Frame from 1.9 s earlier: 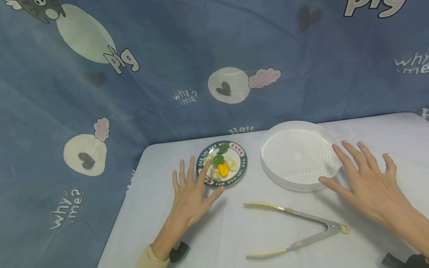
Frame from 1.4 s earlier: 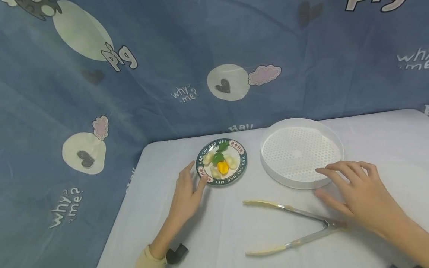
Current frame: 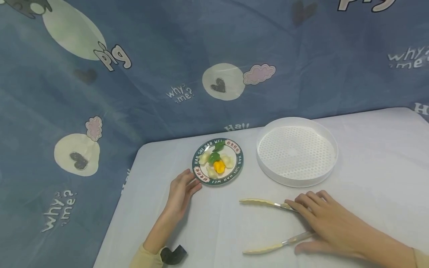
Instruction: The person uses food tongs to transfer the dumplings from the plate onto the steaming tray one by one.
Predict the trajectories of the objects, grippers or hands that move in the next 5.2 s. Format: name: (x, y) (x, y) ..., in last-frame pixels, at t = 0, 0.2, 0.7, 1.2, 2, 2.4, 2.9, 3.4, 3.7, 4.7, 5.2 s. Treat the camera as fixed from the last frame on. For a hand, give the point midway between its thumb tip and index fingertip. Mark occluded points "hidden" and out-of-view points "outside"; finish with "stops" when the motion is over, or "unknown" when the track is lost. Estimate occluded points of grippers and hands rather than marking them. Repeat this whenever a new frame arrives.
metal tongs with yellow tips: (290, 224) (290, 224) (291, 220) (282, 210) (258, 191) (247, 189) (241, 185) (235, 185) (234, 185) (236, 183) (236, 182)
right hand: (282, 223) (282, 223) (286, 219) (278, 211) (254, 193) (243, 191) (240, 190) (233, 189) (232, 189) (233, 185) (233, 184)

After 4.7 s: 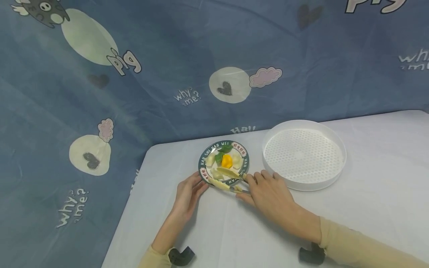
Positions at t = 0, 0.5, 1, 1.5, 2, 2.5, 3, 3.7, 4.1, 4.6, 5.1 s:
metal tongs with yellow tips: (241, 185) (242, 184) (245, 182) (253, 179) (266, 167) (288, 157) (294, 160) (293, 164) (294, 161) (287, 159) (266, 167)
white dumpling: (217, 174) (217, 174) (221, 173) (228, 169) (240, 155) (263, 143) (270, 146) (270, 151) stops
right hand: (238, 187) (239, 186) (244, 186) (252, 184) (267, 174) (289, 163) (297, 170) (294, 173) (294, 168) (284, 163) (264, 173)

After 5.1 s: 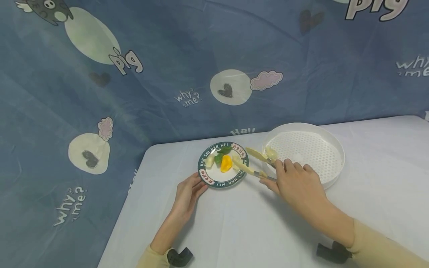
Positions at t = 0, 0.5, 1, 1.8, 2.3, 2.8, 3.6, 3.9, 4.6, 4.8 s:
metal tongs with yellow tips: (265, 168) (258, 170) (254, 170) (256, 168) (268, 159) (290, 152) (300, 154) (300, 155) (294, 153) (287, 155)
white dumpling: (237, 160) (237, 160) (236, 161) (237, 159) (248, 149) (267, 138) (281, 145) stops
right hand: (264, 174) (255, 176) (252, 175) (255, 173) (268, 167) (289, 157) (299, 162) (298, 161) (293, 160) (285, 161)

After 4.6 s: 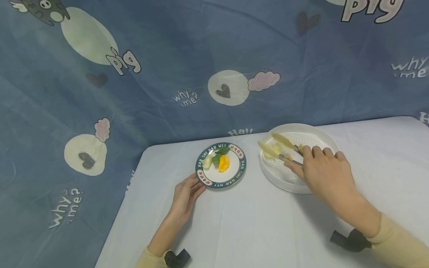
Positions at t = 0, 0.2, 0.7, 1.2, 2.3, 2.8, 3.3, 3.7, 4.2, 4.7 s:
metal tongs with yellow tips: (292, 153) (284, 156) (263, 165) (246, 171) (242, 170) (250, 169) (265, 161) (288, 150) (308, 150) (312, 154)
orange-yellow dumpling: (224, 163) (224, 163) (224, 163) (224, 163) (225, 162) (230, 159) (245, 149) (266, 137) (288, 138) (293, 142)
right hand: (290, 161) (282, 161) (264, 173) (244, 177) (241, 176) (249, 174) (266, 170) (287, 158) (307, 160) (312, 162)

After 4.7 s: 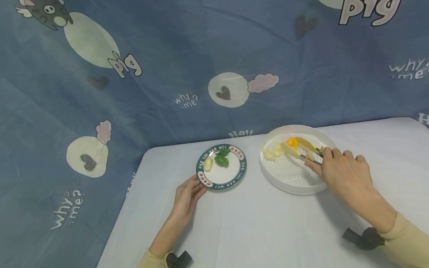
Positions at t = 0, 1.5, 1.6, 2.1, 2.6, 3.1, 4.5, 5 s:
metal tongs with yellow tips: (312, 155) (273, 160) (269, 163) (251, 169) (241, 169) (240, 169) (246, 168) (263, 164)
green dumpling: (221, 161) (221, 161) (221, 161) (221, 161) (221, 161) (222, 161) (224, 158) (237, 151)
right hand: (312, 163) (273, 170) (268, 171) (246, 174) (239, 175) (238, 175) (244, 174) (262, 171)

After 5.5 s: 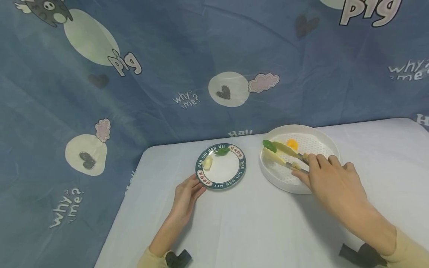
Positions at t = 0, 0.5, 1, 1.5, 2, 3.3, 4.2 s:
metal tongs with yellow tips: (296, 162) (309, 175) (307, 176) (302, 166) (273, 165) (238, 158) (238, 160)
green dumpling: (269, 146) (283, 159) stops
right hand: (297, 172) (311, 185) (307, 183) (300, 172) (274, 173) (236, 161) (235, 163)

